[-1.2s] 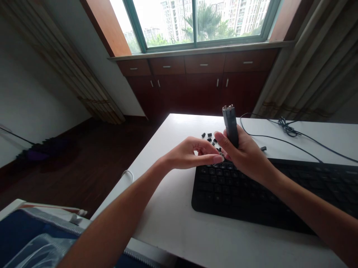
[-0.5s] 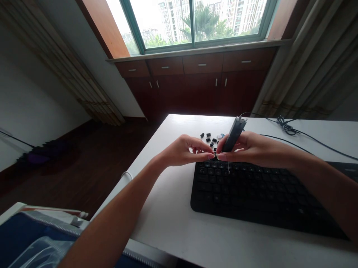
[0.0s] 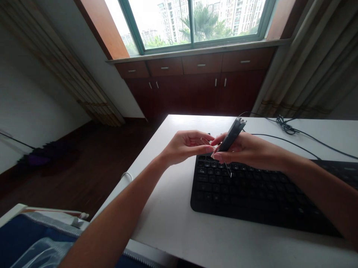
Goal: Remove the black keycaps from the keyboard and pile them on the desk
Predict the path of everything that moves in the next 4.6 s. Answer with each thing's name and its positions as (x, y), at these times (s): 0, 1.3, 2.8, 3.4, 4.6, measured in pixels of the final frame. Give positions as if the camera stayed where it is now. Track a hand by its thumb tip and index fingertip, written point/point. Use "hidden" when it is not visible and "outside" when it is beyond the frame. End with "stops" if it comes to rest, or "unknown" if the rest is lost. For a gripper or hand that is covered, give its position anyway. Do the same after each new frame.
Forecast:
dark gray keycap puller tool: (232, 136) (241, 135) (242, 142) (245, 145) (227, 134)
left hand: (212, 152)/(214, 141) (217, 160)/(216, 156) (214, 162)/(214, 153) (207, 150)/(213, 146) (209, 153)/(213, 153)
right hand: (218, 160)/(212, 149) (217, 150)/(213, 146) (219, 159)/(215, 152) (219, 162)/(216, 157) (213, 160)/(212, 157)

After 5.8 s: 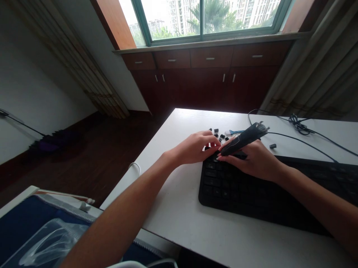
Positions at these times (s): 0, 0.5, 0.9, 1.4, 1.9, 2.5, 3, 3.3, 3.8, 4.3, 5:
dark gray keycap puller tool: (243, 139) (236, 138) (240, 140) (241, 142) (243, 144) (243, 145) (243, 145) (243, 144) (247, 129) (243, 133) (241, 142)
left hand: (218, 149)/(220, 149) (217, 142)/(219, 144) (208, 124)/(230, 130) (230, 167)/(234, 147) (225, 162)/(233, 148) (225, 161)/(234, 151) (225, 162)/(234, 150) (226, 161)/(233, 153) (235, 168)/(234, 148) (222, 174)/(227, 150) (223, 174)/(226, 152)
right hand: (222, 159)/(220, 154) (219, 159)/(218, 152) (221, 158)/(219, 152) (223, 157)/(220, 153) (224, 158)/(222, 155) (224, 158)/(220, 154) (224, 158)/(220, 156) (224, 156)/(221, 151) (223, 152)/(222, 145) (224, 158)/(222, 149) (224, 159)/(220, 153)

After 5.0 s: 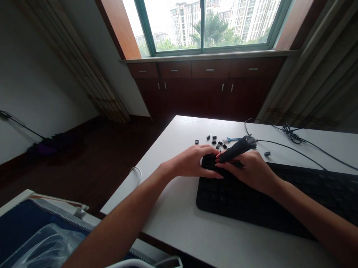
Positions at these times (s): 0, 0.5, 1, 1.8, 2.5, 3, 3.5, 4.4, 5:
dark gray keycap puller tool: (237, 150) (230, 140) (227, 146) (225, 149) stops
left hand: (220, 179)/(223, 158) (219, 180)/(223, 158) (223, 175)/(222, 161) (219, 165)/(225, 154) stops

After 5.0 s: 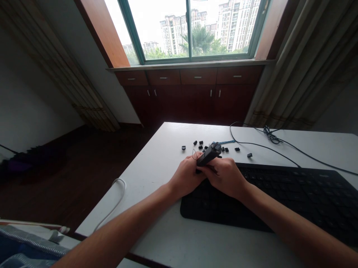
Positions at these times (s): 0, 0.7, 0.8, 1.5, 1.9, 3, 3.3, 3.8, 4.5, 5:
dark gray keycap puller tool: (209, 154) (210, 154) (210, 154) (210, 154) (210, 145) (224, 137) stops
black keycap: hidden hidden hidden hidden hidden (196, 165) (195, 161) (188, 147) (189, 154) (189, 155)
left hand: (204, 171)/(208, 163) (205, 171)/(208, 163) (205, 171)/(208, 163) (205, 171)/(209, 162) (210, 169)/(209, 158) (198, 173)/(192, 168) (196, 165)/(193, 161) (192, 151)/(191, 146) (191, 154)/(191, 152) (191, 154)/(192, 153)
right hand: (202, 167)/(198, 167) (202, 166)/(197, 166) (202, 167)/(198, 166) (202, 167)/(198, 167) (200, 161)/(198, 155) (203, 154)/(205, 152) stops

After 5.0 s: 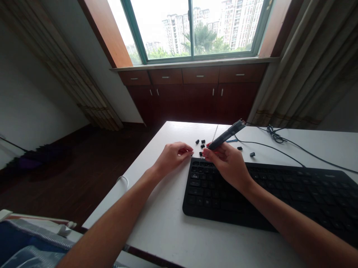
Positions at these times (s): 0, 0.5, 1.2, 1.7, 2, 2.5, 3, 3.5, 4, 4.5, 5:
dark gray keycap puller tool: (227, 136) (226, 135) (224, 136) (217, 140) (220, 138) (220, 143) (219, 146) (220, 151) (218, 150) (214, 154) (207, 157)
left hand: (193, 152)/(194, 151) (193, 151)/(194, 150) (196, 152)/(195, 152) (197, 155)/(195, 155) (197, 157)/(196, 157) (198, 157)/(197, 158) (197, 157)/(197, 159) (197, 157)/(197, 160) stops
right hand: (205, 152)/(206, 148) (205, 152)/(206, 149) (203, 154)/(205, 149) (200, 159)/(200, 154) (201, 156)/(202, 152) (205, 163)/(204, 157) (204, 169)/(201, 161) (204, 172)/(202, 163) (203, 172)/(202, 165) (200, 173)/(200, 166) (198, 173)/(197, 166)

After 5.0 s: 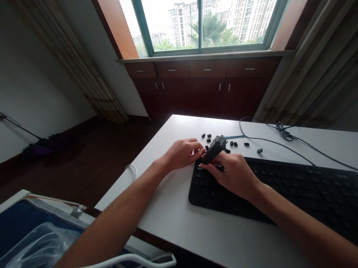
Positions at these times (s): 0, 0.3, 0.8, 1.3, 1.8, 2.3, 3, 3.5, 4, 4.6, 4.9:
dark gray keycap puller tool: (214, 150) (216, 150) (218, 150) (219, 153) (222, 155) (225, 142) (227, 141) (231, 144) (234, 141) (232, 142) (231, 142)
left hand: (202, 152)/(201, 154) (201, 151)/(201, 153) (204, 179)/(218, 158) (213, 171)/(223, 163) (214, 171)/(224, 159) (216, 172)/(224, 165) (206, 173)/(215, 161) (205, 168)/(212, 158) (209, 167)/(210, 162) (210, 153)/(215, 137) (212, 153)/(215, 132)
right hand: (205, 165)/(204, 159) (205, 166)/(204, 159) (206, 166)/(203, 157) (207, 166)/(207, 164) (207, 167)/(206, 164) (208, 162)/(207, 153) (209, 162)/(209, 155) (210, 162)/(210, 156) (212, 161)/(211, 154) (214, 157)/(212, 157) (212, 159)/(209, 159)

